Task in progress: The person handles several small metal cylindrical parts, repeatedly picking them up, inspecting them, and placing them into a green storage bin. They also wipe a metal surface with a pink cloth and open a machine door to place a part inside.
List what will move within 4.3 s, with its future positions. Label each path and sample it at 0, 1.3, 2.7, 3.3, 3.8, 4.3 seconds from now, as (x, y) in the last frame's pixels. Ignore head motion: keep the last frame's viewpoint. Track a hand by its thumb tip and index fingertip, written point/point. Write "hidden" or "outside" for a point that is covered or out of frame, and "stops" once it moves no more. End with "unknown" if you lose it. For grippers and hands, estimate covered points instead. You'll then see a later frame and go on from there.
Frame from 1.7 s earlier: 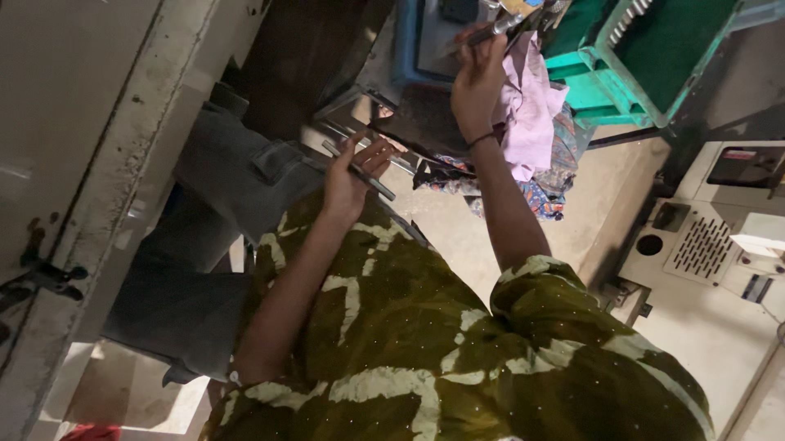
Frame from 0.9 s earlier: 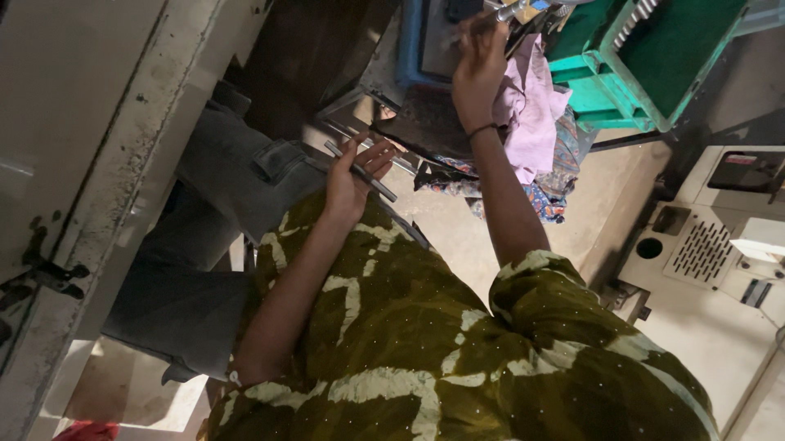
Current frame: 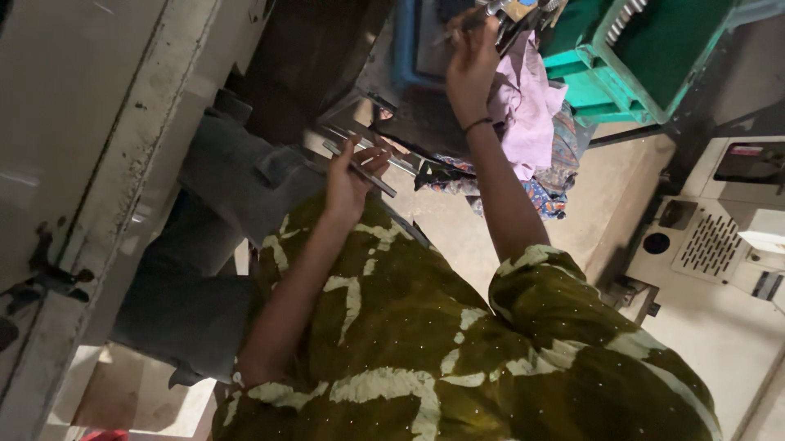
steel rod: (466, 25) (366, 150) (418, 90) (448, 29) (427, 91) (374, 141)
black U-shaped snap gauge: hidden hidden hidden hidden (439, 78) (380, 130)
left hand: (345, 143)/(362, 137) (355, 145)/(366, 143) (356, 143)/(368, 137) (341, 143)/(351, 128) (362, 144)/(374, 140) (363, 145)/(373, 141)
right hand: (460, 34)/(468, 17) (382, 155)/(383, 152) (416, 108)/(431, 97) (453, 42)/(462, 15) (430, 101)/(443, 82) (375, 157)/(385, 138)

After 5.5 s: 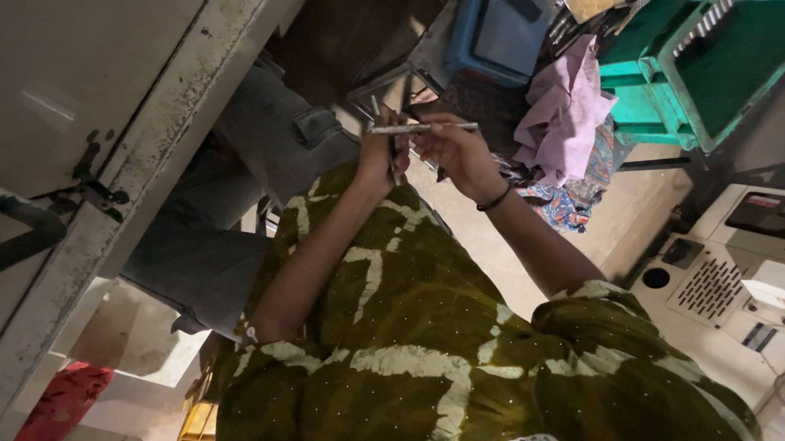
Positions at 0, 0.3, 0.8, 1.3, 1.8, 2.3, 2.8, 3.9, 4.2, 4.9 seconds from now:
steel rod: (386, 141) (387, 141) (388, 142) (391, 139) (392, 140) (381, 138) (383, 139) (434, 118) (416, 116) (412, 145)
steel rod: (423, 127) (417, 130) (411, 140) (414, 141) (418, 140) (421, 141) (421, 167) (469, 92) (436, 114) (425, 133)
black U-shaped snap gauge: (400, 140) (399, 140) (403, 140) (407, 139) (410, 133) (396, 125) (391, 123) (400, 124) (401, 136) (403, 149)
left hand: (383, 106)/(406, 126) (382, 103)/(404, 135) (392, 111)/(409, 129) (395, 112)/(410, 133) (398, 112)/(411, 137) (371, 108)/(391, 115) (366, 112)/(393, 116) (379, 112)/(405, 115) (387, 116)/(404, 132) (401, 117)/(413, 140)
right hand: (438, 126)/(424, 120) (449, 122)/(429, 124) (417, 143)/(420, 144) (418, 145)/(422, 148) (410, 155)/(423, 157) (416, 150)/(424, 149) (417, 180)/(421, 174) (442, 104)/(436, 104) (432, 134)/(430, 135) (420, 150)/(422, 154)

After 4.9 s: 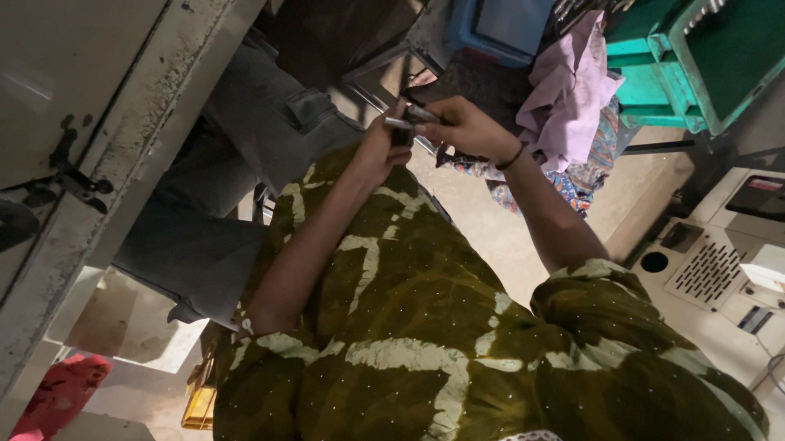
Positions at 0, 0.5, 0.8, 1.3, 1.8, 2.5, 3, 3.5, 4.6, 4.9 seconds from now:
steel rod: (411, 127) (412, 130) (430, 105) (470, 78) (553, 3) outside outside (431, 105) (399, 121) (402, 127)
steel rod: (424, 114) (428, 117) (443, 101) (481, 76) (563, 3) outside outside (440, 102) (425, 112) (428, 114)
black U-shaped snap gauge: (401, 131) (403, 136) (409, 126) (438, 97) (513, 20) hidden hidden (521, 18) stops
black snap gauge: hidden hidden hidden hidden hidden hidden hidden (421, 121) (405, 130) (406, 124)
left hand: (399, 98)/(411, 122) (401, 102)/(414, 121) (402, 102)/(416, 115) (397, 101)/(418, 91) (405, 105)/(431, 107) (401, 99)/(424, 102) (405, 99)/(428, 100) (381, 100)/(417, 95) (397, 94)/(412, 116) (397, 98)/(412, 117)
right hand: (419, 133)/(421, 136) (419, 136)/(425, 142) (419, 132)/(429, 134) (451, 89)/(451, 88) (529, 9)/(535, 26) outside outside (427, 133)/(424, 132) (422, 134)/(424, 133) (428, 134)/(428, 138)

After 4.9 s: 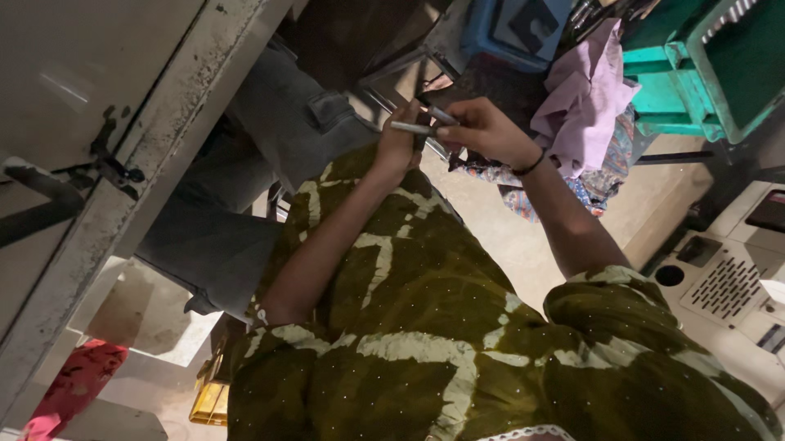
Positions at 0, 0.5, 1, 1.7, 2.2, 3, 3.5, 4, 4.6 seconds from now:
steel rod: (417, 129) (414, 127) (414, 127) (400, 118) (406, 136) (407, 135) (409, 134) (408, 133) (398, 125)
steel rod: (443, 116) (436, 115) (438, 118) (423, 122) (421, 121) (418, 123) (422, 122) (424, 132) (413, 108)
black snap gauge: (421, 127) (418, 128) (421, 122) (416, 105) (416, 126) (419, 127) (422, 129) (421, 122) (402, 114)
left hand: (413, 101)/(427, 121) (409, 100)/(428, 116) (410, 101)/(426, 112) (378, 93)/(415, 99) (406, 97)/(418, 116) (412, 101)/(425, 110) (415, 100)/(428, 111) (417, 100)/(427, 116) (380, 91)/(401, 96)
right hand: (442, 135)/(442, 140) (432, 131)/(433, 138) (425, 139)/(433, 143) (422, 133)/(423, 125) (433, 136)/(434, 117) (434, 126)/(434, 122) (427, 137)/(436, 123) (422, 150)/(435, 137) (416, 128)/(424, 122)

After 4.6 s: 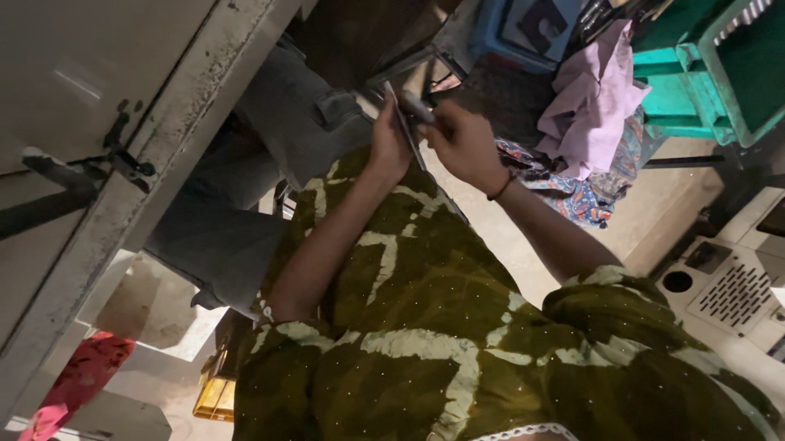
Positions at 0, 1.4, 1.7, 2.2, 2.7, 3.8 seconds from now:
steel rod: (405, 126) (434, 110) (447, 104) (563, 14) (536, 16) (553, 13)
steel rod: (420, 109) (441, 105) (455, 102) (576, 16) (547, 16) (563, 12)
black snap gauge: (408, 115) (426, 114) (437, 117) hidden hidden hidden
left hand: (387, 92)/(408, 97) (378, 103)/(425, 91) (381, 104)/(432, 96) (383, 102)/(439, 100) (393, 105)/(442, 105) (397, 104)/(441, 106)
right hand: (422, 129)/(431, 123) (424, 132)/(437, 114) (431, 130)/(435, 117) (537, 30)/(562, 41) (526, 33)/(549, 32) (557, 28)/(566, 13)

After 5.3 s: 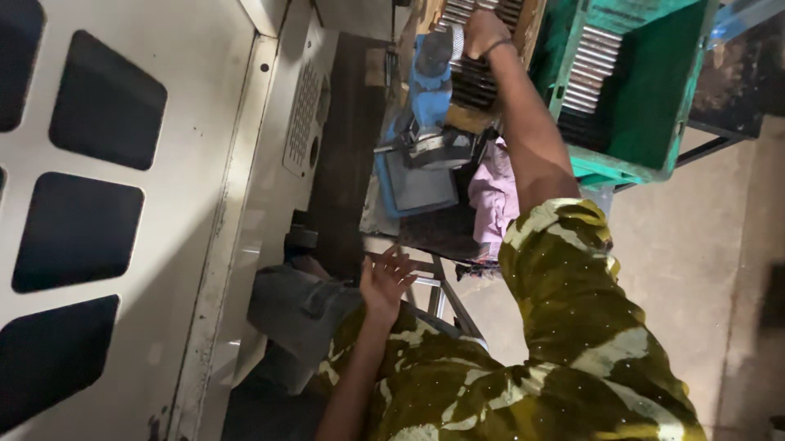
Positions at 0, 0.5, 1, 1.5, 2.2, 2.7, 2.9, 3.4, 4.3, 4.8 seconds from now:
pink cloth: (494, 198) (494, 198) (509, 191) (472, 216) outside outside outside outside outside outside
left hand: (365, 259)/(395, 248) (361, 259)/(391, 249) (350, 262)/(384, 248) (313, 295)/(337, 255) (302, 415)/(271, 393) outside outside (209, 426)/(181, 418) outside outside
right hand: (466, 43)/(465, 35) (470, 44)/(472, 41) (466, 183)/(475, 157) (478, 202)/(485, 189) outside outside outside outside outside outside

